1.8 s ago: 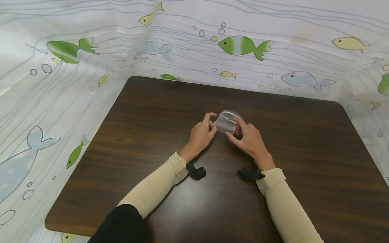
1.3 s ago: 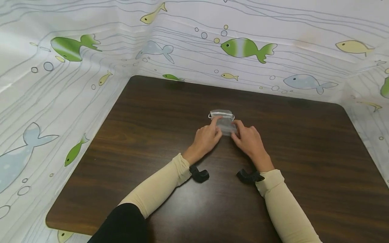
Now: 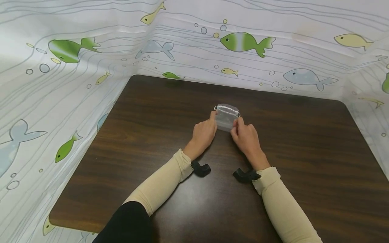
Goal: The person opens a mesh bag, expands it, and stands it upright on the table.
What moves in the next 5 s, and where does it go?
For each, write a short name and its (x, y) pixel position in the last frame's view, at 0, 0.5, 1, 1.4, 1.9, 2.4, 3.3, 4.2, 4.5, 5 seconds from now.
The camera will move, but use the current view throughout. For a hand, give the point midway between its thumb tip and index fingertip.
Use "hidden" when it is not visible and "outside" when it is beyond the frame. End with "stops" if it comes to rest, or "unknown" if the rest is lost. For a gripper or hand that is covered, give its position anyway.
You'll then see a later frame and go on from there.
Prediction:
left hand: (213, 117) (214, 118) (213, 118) (216, 113) (214, 115) (209, 113) (204, 112) (225, 109) (225, 112) (222, 112)
right hand: (234, 126) (236, 127) (237, 120) (238, 119) (239, 120) (242, 120) (255, 118) (244, 111) (236, 117) (238, 115)

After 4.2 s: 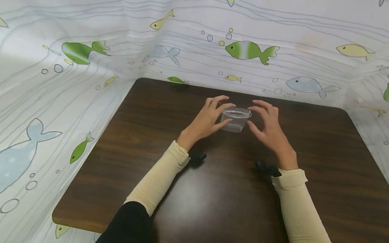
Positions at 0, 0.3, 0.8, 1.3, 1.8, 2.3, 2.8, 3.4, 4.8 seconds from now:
right hand: (248, 116) (240, 121) (242, 119) (239, 120) (239, 118) (238, 119) (240, 115) (238, 122) (241, 120)

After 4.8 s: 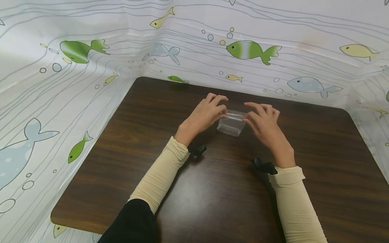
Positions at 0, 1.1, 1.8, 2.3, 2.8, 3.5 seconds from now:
left hand: (223, 116) (225, 113) (233, 117) (222, 103) (226, 112) unknown
right hand: (242, 120) (251, 111) (254, 112) (243, 112) (239, 115) unknown

